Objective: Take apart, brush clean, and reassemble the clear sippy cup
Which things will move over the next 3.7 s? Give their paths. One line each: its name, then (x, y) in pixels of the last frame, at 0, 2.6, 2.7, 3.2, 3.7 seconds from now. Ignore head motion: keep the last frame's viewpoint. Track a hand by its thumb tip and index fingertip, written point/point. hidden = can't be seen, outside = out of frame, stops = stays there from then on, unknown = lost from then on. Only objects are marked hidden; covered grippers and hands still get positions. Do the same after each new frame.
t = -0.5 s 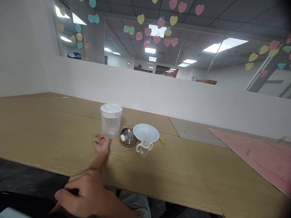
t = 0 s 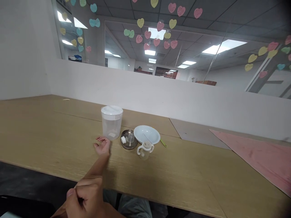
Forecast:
left hand: (97, 143)/(99, 142) (136, 146)/(131, 153) (138, 146)/(133, 154) unknown
right hand: (66, 192)/(70, 207) (157, 145)/(156, 145) (159, 143)/(157, 142) (156, 147)/(152, 146) (154, 148)/(151, 147)

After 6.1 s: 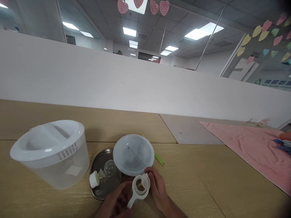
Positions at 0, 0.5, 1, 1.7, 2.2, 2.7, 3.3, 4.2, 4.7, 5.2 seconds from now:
clear sippy cup with white handles: (140, 188) (138, 186) (138, 187) (133, 189) (135, 191) stops
white screw collar with clear spout: (96, 179) (96, 179) (96, 179) (96, 179) (99, 174) (102, 168) (117, 146) (123, 133) (122, 141) (122, 165)
right hand: (150, 174)/(143, 174) (151, 173)/(145, 174) (148, 189)/(144, 175) (139, 181)/(133, 178) (143, 164)/(136, 162) (138, 155)/(132, 159) (134, 165)/(134, 130) (123, 129)/(129, 127) (140, 134)/(142, 133) (130, 170)/(131, 163)

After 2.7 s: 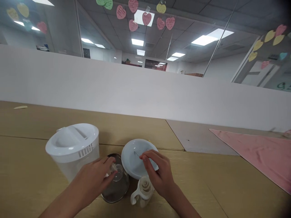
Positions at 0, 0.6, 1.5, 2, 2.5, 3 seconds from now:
white screw collar with clear spout: (112, 169) (132, 146) (134, 136) (134, 142) (132, 165) (133, 161)
left hand: (113, 168)/(115, 162) (135, 143)/(139, 133) (129, 126)/(135, 129) (132, 134)/(132, 124) (138, 182)/(138, 138) (142, 186)/(135, 133)
right hand: (145, 158)/(140, 161) (143, 163)/(143, 134) (134, 133)/(139, 131) (148, 138)/(150, 137) (139, 170)/(139, 164) (143, 168)/(144, 158)

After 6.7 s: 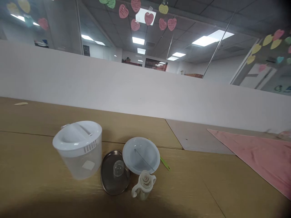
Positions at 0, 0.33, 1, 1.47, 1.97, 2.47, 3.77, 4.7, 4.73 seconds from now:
clear sippy cup with white handles: (145, 185) (145, 185) (142, 204) outside outside outside outside outside outside
white screw collar with clear spout: hidden (147, 208) (145, 183) (137, 202) outside outside outside (127, 211) outside

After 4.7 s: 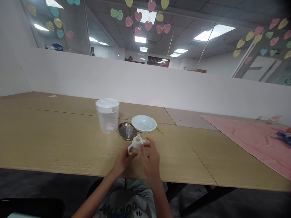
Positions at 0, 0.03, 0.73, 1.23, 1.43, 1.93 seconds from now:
right hand: (143, 145)/(145, 137) (144, 143)/(146, 136) (138, 142)/(139, 133) (137, 147)/(138, 136) (138, 146)/(141, 135) (134, 141)/(140, 140)

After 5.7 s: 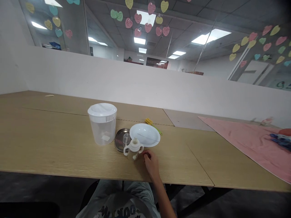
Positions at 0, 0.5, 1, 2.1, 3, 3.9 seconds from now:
white screw collar with clear spout: (135, 144) (135, 144) (135, 144) (136, 143) (136, 143) (141, 138)
right hand: (146, 155)/(142, 155) (146, 155)/(142, 155) (146, 155)/(142, 155) (134, 144)/(134, 141) (138, 147)/(138, 137) (137, 142)/(140, 134)

